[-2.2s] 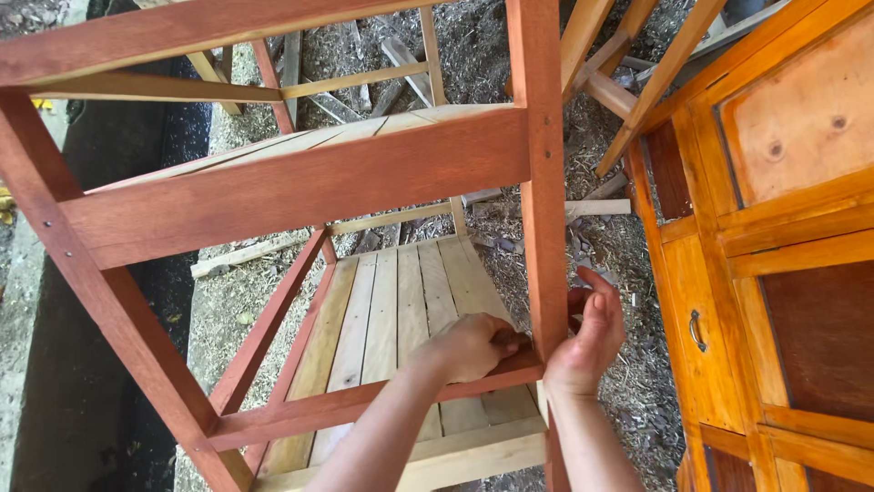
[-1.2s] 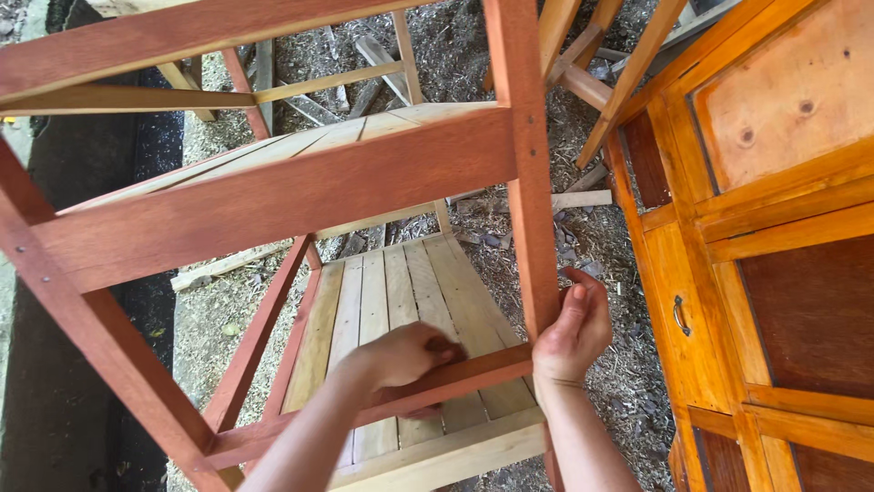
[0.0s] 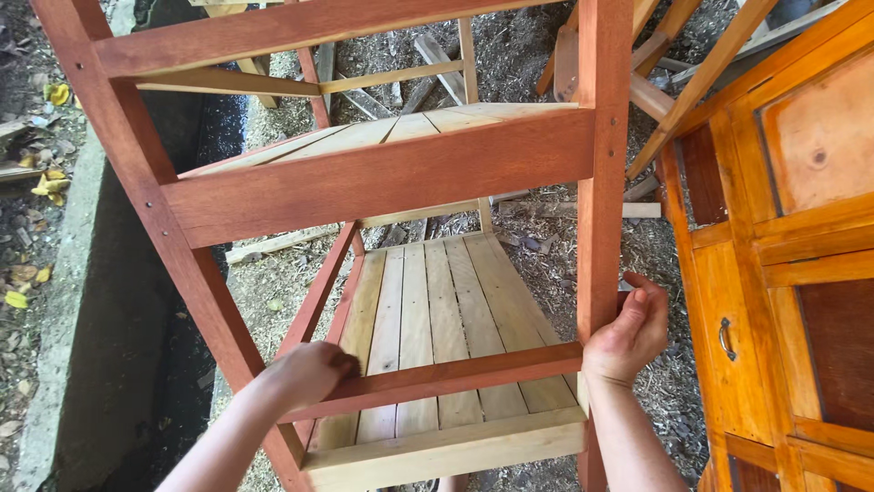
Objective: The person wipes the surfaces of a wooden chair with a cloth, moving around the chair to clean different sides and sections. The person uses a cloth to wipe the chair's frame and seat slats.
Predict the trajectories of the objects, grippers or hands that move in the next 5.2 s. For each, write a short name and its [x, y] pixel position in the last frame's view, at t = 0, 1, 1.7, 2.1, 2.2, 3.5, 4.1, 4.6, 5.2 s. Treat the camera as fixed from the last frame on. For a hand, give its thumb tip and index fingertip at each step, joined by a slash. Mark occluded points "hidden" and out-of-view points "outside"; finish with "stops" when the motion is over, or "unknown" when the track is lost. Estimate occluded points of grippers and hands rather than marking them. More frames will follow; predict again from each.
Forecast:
reddish-brown cloth: [341, 369] [537, 343] [320, 396] [358, 375] [419, 362] [501, 341] [303, 367] [499, 451] [516, 433]
left hand: [360, 363]/[364, 369] [541, 332]/[547, 341] [338, 372]/[343, 374] [376, 358]/[368, 366] [431, 348]/[425, 360] [494, 382]/[513, 344] [311, 410]/[316, 365] [464, 449]/[475, 410] [468, 450]/[446, 393]
right hand: [639, 288]/[627, 279] [627, 297]/[627, 278] [608, 300]/[603, 283] [599, 302]/[596, 285] [600, 302]/[593, 284] [604, 385]/[600, 373] [496, 446]/[489, 435] [559, 443]/[536, 427] [577, 409]/[537, 384]

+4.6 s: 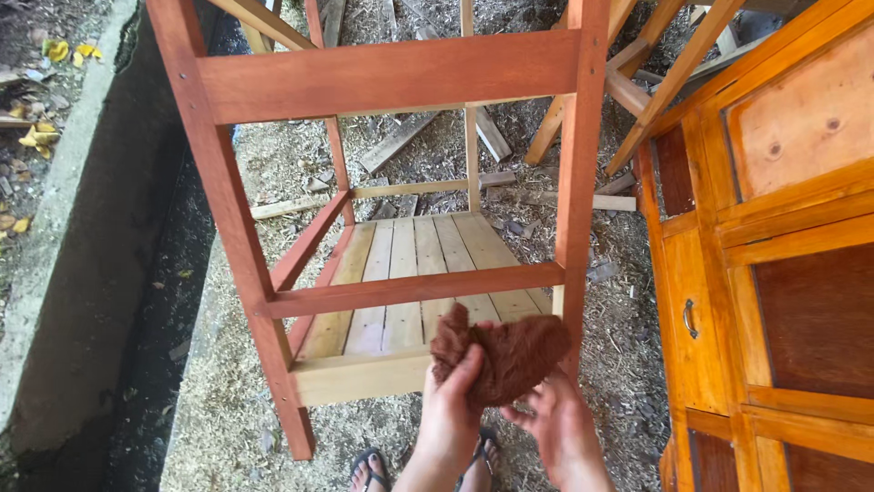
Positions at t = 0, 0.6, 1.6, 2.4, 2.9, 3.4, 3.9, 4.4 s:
reddish-brown cloth: [503, 355] [517, 345] [504, 371] [505, 317] [504, 340] [504, 334] [515, 336] [501, 341]
left hand: [471, 351]/[480, 323] [474, 355]/[452, 312] [483, 351]/[482, 342] [532, 310]/[503, 313] [540, 316]/[532, 290] [539, 296]/[535, 299] [549, 333]/[547, 298] [537, 296]/[528, 292]
right hand: [552, 367]/[530, 359] [574, 322]/[536, 306] [543, 321]/[522, 324] [604, 305]/[598, 298] [609, 214]/[584, 207] [602, 199]/[557, 211] [597, 202]/[569, 206] [590, 209]/[571, 209]

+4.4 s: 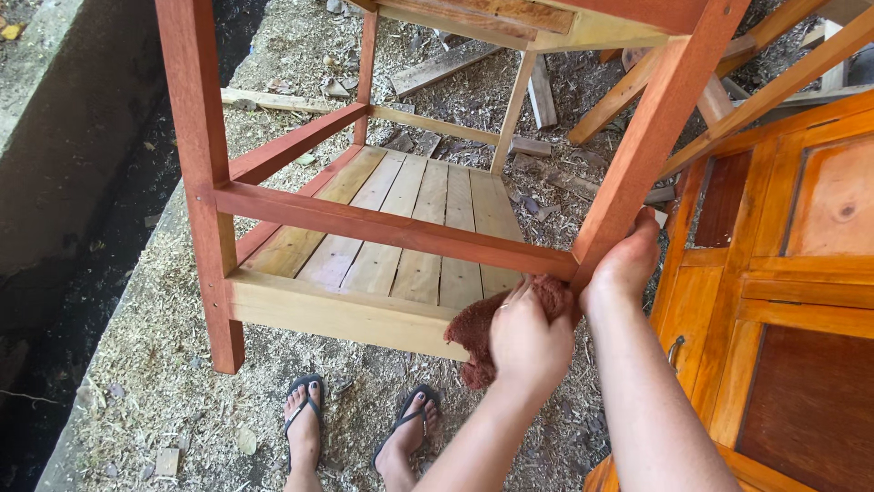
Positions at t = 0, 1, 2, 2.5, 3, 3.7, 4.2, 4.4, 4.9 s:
reddish-brown cloth: [497, 323] [489, 331] [485, 336] [499, 327] [510, 322] [464, 339] [457, 339] [461, 346] [463, 349]
left hand: [556, 288]/[545, 280] [551, 331]/[541, 284] [543, 360]/[529, 348] [520, 349]/[528, 341] [503, 345]/[503, 322] [523, 374]/[535, 352] [525, 368]/[525, 357] [543, 384]/[541, 359] [556, 339]/[542, 316]
right hand: [649, 211]/[625, 203] [632, 222]/[597, 218] [630, 233]/[610, 239] [622, 236]/[601, 236] [623, 237]/[601, 237] [623, 236]/[599, 243] stops

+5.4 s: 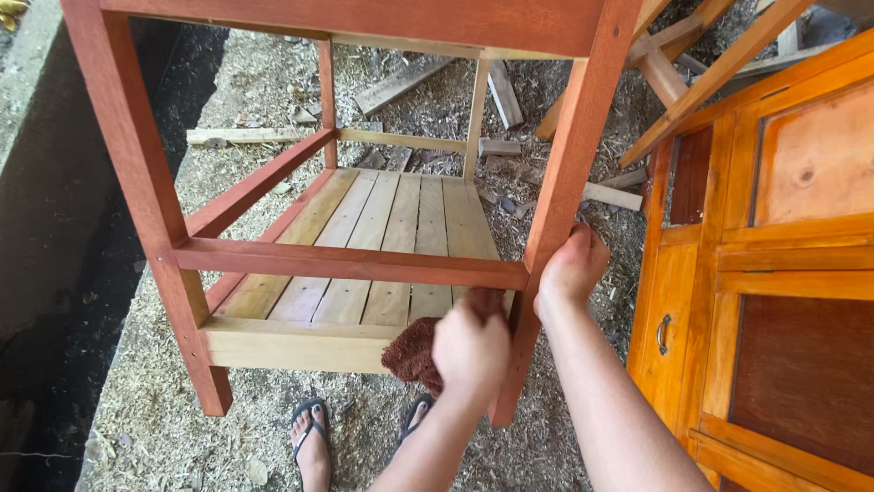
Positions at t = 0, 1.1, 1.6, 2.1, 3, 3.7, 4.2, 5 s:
reddish-brown cloth: [430, 346] [452, 347] [435, 350] [431, 348] [424, 385] [442, 383] [622, 197] [520, 441]
left hand: [505, 311]/[501, 310] [522, 327]/[516, 292] [493, 394]/[496, 349] [515, 370]/[499, 345] [413, 399]/[425, 363] [420, 435]/[415, 416] [392, 413]/[396, 400] [344, 432]/[348, 420]
right hand: [578, 227]/[558, 233] [588, 226]/[570, 230] [589, 226]/[570, 230] [586, 227]/[568, 233] [578, 227]/[561, 228] [465, 381]/[475, 355] [611, 167]/[640, 158] [522, 427]/[545, 419]

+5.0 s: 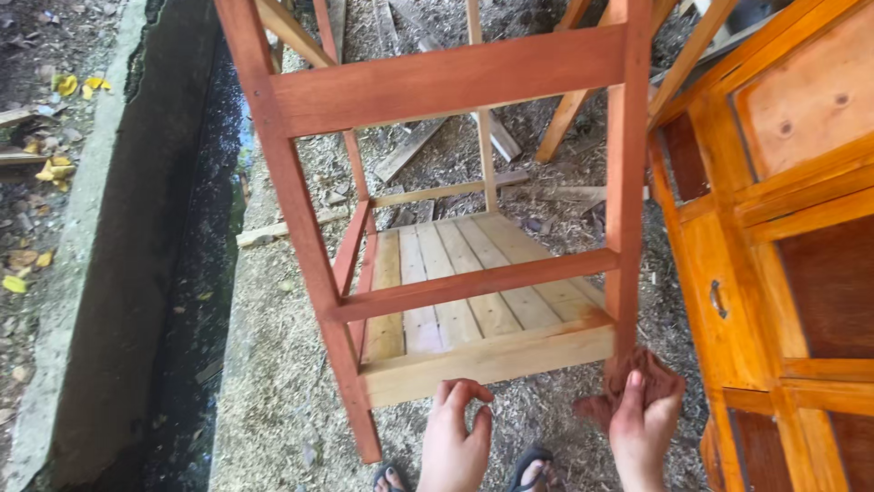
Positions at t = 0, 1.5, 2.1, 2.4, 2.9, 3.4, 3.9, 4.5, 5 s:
reddish-brown cloth: [635, 385] [418, 380] [427, 385] [422, 384] [418, 387] [377, 352] [375, 357] [444, 351] [447, 365]
left hand: [484, 414]/[484, 402] [327, 358]/[321, 331] [335, 332]/[324, 309] [333, 331]/[319, 308] [333, 333]/[319, 309] [329, 334]/[324, 316] stops
right hand: [633, 371]/[650, 359] [352, 346]/[360, 331] [372, 351]/[365, 350] [372, 345]/[360, 328] [369, 349]/[357, 329] [362, 387]/[364, 344] [375, 393]/[372, 383] [404, 350]/[412, 338] [371, 403]/[375, 396]

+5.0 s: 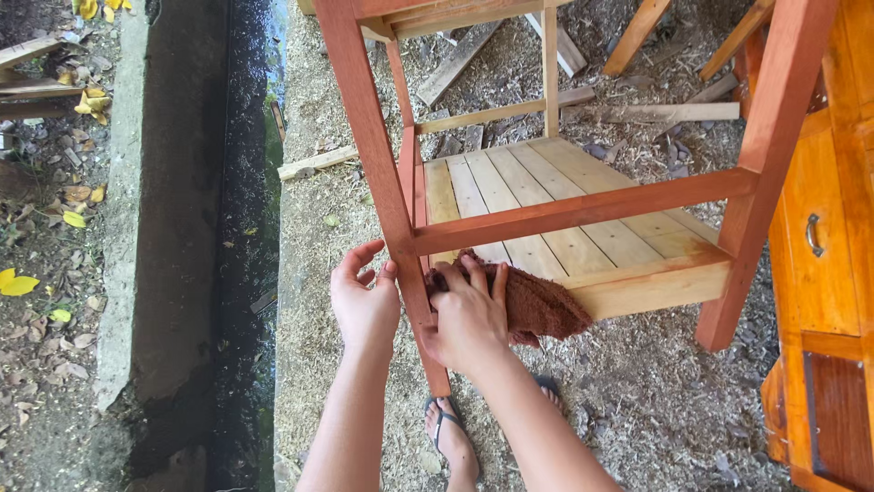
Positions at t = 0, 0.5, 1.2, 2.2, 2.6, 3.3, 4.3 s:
reddish-brown cloth: [522, 301] [522, 300] [522, 300] [507, 295] [508, 296] [467, 283] [461, 327]
left hand: [394, 268]/[381, 247] [395, 266]/[375, 244] [391, 268]/[361, 233] [391, 269]/[362, 235] [391, 268]/[364, 239] [393, 267]/[357, 244] [398, 325]/[393, 305]
right hand: [438, 337]/[442, 330] [438, 351]/[429, 311] [441, 340]/[424, 301] [409, 319]/[415, 263] [411, 323]/[421, 264] [483, 307]/[472, 283] [449, 318]/[476, 307]

